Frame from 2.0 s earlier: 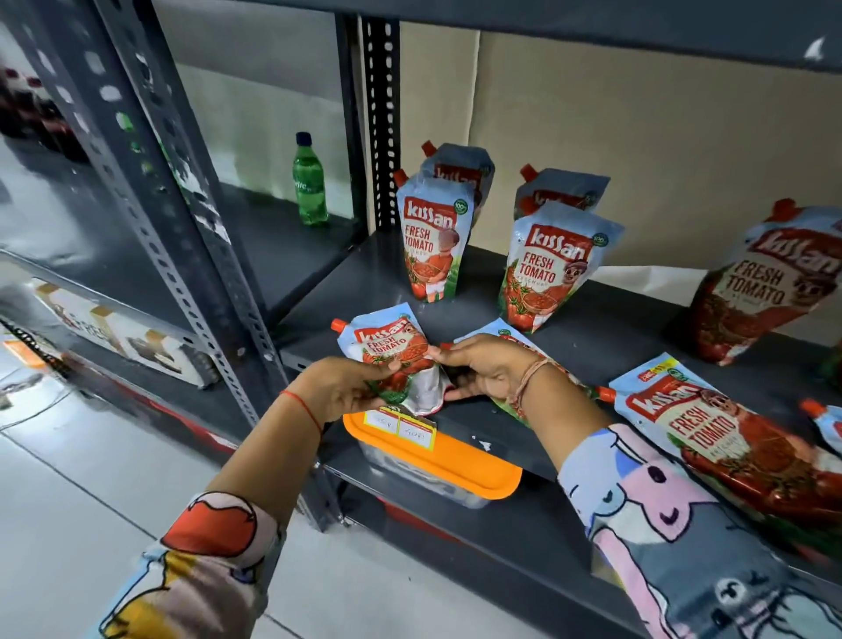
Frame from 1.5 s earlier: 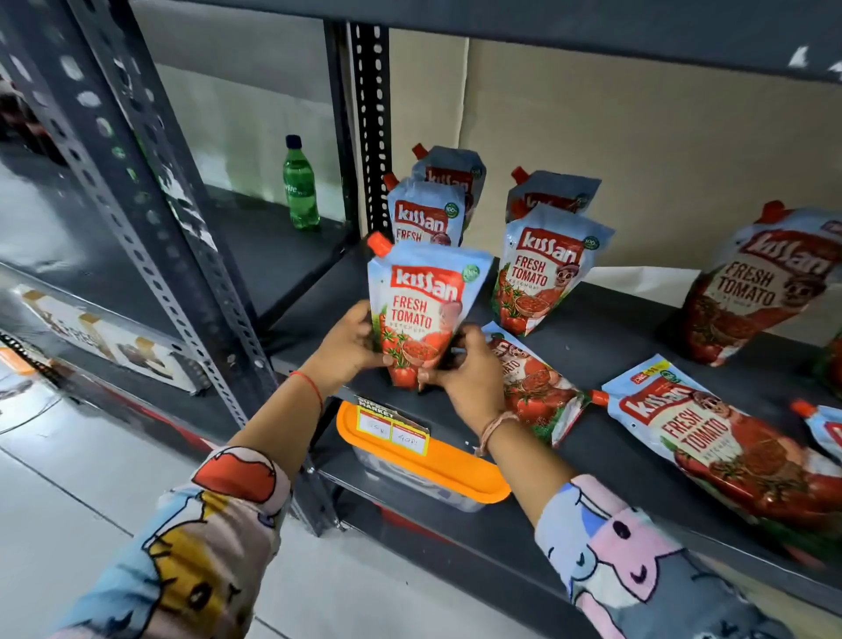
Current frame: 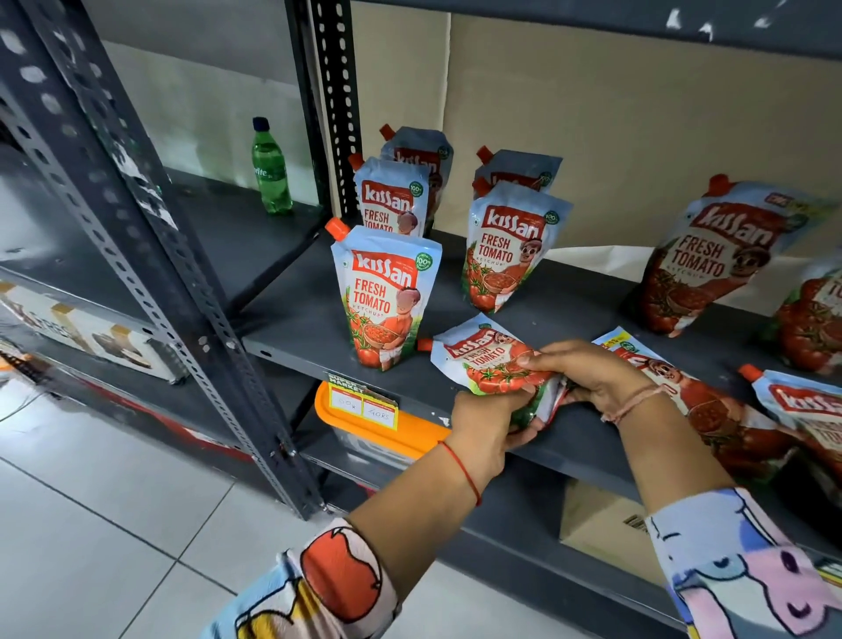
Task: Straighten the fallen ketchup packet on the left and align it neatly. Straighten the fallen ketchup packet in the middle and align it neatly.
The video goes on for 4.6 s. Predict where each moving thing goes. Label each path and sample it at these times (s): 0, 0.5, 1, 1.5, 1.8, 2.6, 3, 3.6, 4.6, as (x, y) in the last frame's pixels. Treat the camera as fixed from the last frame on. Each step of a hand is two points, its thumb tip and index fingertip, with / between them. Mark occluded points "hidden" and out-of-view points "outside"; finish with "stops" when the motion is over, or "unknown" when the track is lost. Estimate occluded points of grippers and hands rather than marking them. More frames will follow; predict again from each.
small Kissan ketchup pouch: (497, 365) (532, 319) (483, 320) stops
large Kissan ketchup pouch: (691, 406) (691, 406) (691, 406) (691, 406) (691, 406) (710, 406) (788, 375) (793, 400) outside
large Kissan ketchup pouch: (809, 419) (809, 419) (809, 419) (809, 419) (809, 419) (809, 419) (809, 419) (809, 419) outside
left hand: (535, 387)/(525, 385) (527, 395)/(500, 357) (447, 376)/(435, 331) (439, 372)/(430, 339) (532, 421)/(519, 395) (780, 461)/(702, 420) (766, 469)/(731, 387) (726, 466)/(730, 384) outside
right hand: (513, 364)/(520, 369) (530, 379)/(545, 347) (467, 377)/(494, 352) (461, 378)/(492, 352) (579, 379)/(605, 351) (761, 398)/(755, 414) (793, 440)/(811, 406) (777, 470)/(814, 426) outside

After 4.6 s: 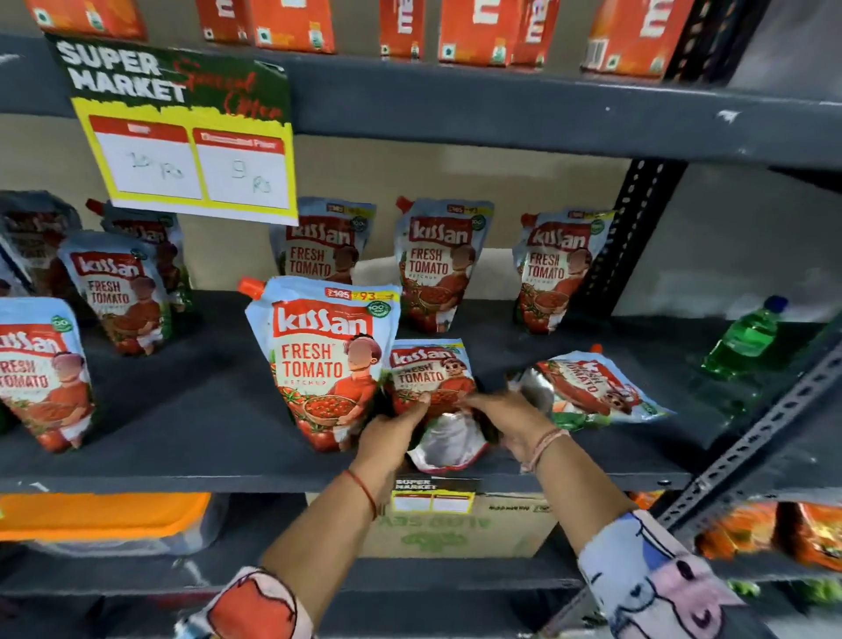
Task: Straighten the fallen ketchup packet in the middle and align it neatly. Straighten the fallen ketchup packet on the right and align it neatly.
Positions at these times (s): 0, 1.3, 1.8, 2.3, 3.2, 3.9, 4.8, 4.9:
large Kissan ketchup pouch: (435, 398) (442, 369) (445, 368) (452, 364) stops
large Kissan ketchup pouch: (585, 391) (585, 391) (585, 391) (585, 391) (581, 398) (586, 365) (576, 366) (594, 367)
left hand: (429, 396)/(418, 401) (432, 439)/(414, 372) (435, 436)/(415, 373) (513, 460)/(497, 433) (532, 364)/(514, 379) (570, 433)/(546, 374) (566, 453)/(530, 378) (586, 453)/(550, 381)
right hand: (451, 402)/(454, 404) (453, 427)/(469, 382) (453, 426)/(471, 381) (572, 388)/(594, 379) (583, 396)/(598, 410) (590, 416)/(598, 372) (584, 443)/(600, 395) (602, 444)/(619, 398)

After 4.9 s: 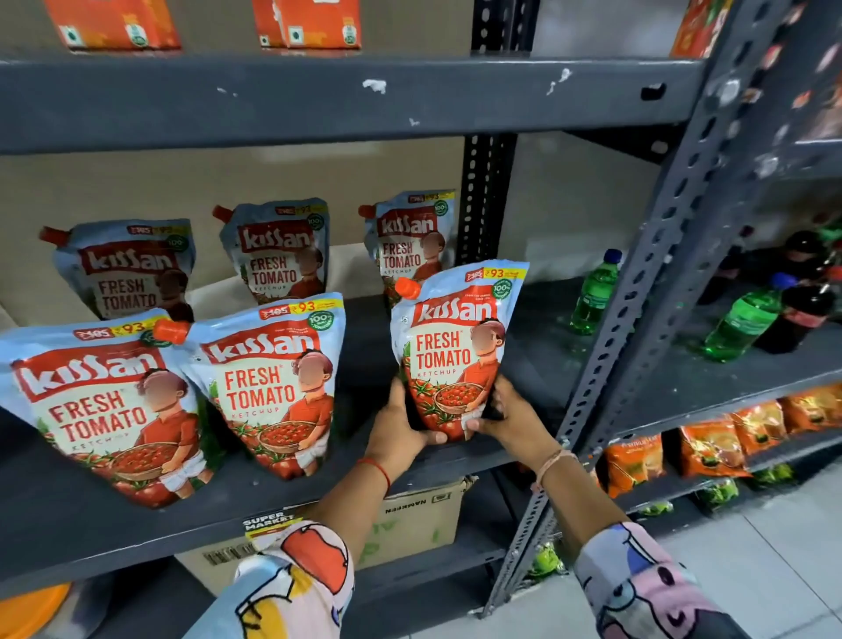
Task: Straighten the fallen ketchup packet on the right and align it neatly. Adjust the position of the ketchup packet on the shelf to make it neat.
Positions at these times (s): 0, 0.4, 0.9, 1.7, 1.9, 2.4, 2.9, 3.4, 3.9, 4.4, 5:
large Kissan ketchup pouch: (103, 412) (103, 412) (103, 412) (103, 412) (103, 412) (103, 412) (103, 412) (119, 408) (85, 420) (68, 426) (64, 425)
large Kissan ketchup pouch: (267, 386) (267, 386) (267, 386) (267, 386) (274, 387) (314, 381) (322, 379) (358, 381) stops
large Kissan ketchup pouch: (451, 350) (475, 347) (479, 346) stops
left hand: (449, 439)/(412, 373) (483, 408)/(446, 363) (441, 275)/(447, 287) (287, 478)/(243, 446) (295, 470)/(257, 409) (316, 461)/(286, 409) (295, 454)/(268, 417) (151, 486)/(114, 441) (106, 498)/(103, 438) (79, 509)/(89, 449) outside
right hand: (464, 426)/(475, 377) (488, 421)/(499, 373) (475, 428)/(497, 378) (317, 474)/(352, 393) (292, 477)/(314, 397) (316, 463)/(339, 394) (316, 463)/(358, 391) (171, 497)/(221, 410) (132, 500)/(155, 428) (94, 507)/(141, 431) outside/(19, 523)

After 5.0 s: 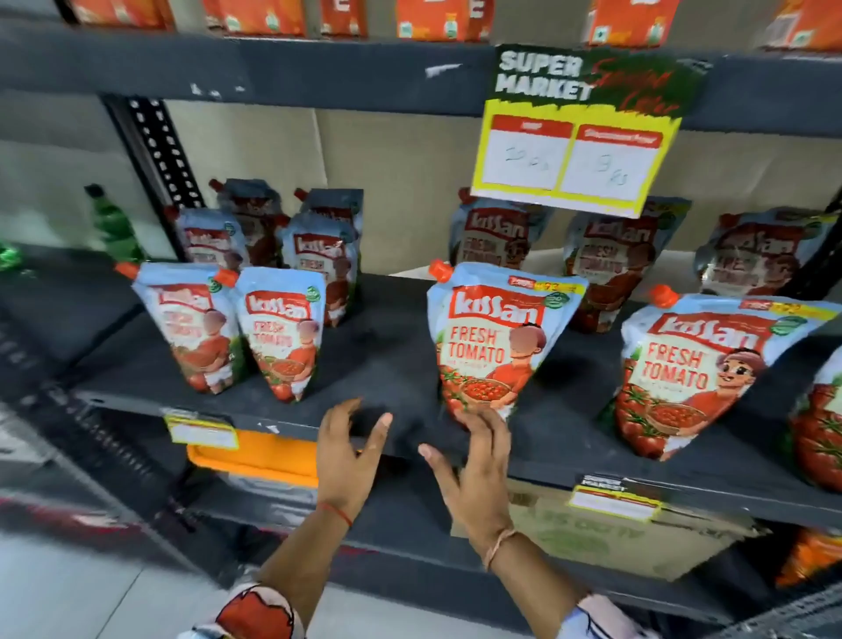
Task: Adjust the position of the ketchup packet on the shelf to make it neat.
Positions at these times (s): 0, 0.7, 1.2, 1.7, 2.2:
small Kissan ketchup pouch: (280, 331) (295, 333) (306, 334) stops
left hand: (391, 417)/(366, 400) (275, 389)/(264, 349) (276, 394)/(269, 361) (203, 382)/(197, 343) (185, 379)/(184, 347)
right hand: (427, 440)/(456, 408) (272, 402)/(307, 349) (289, 392)/(329, 347) (207, 391)/(255, 352) (187, 381)/(216, 358)

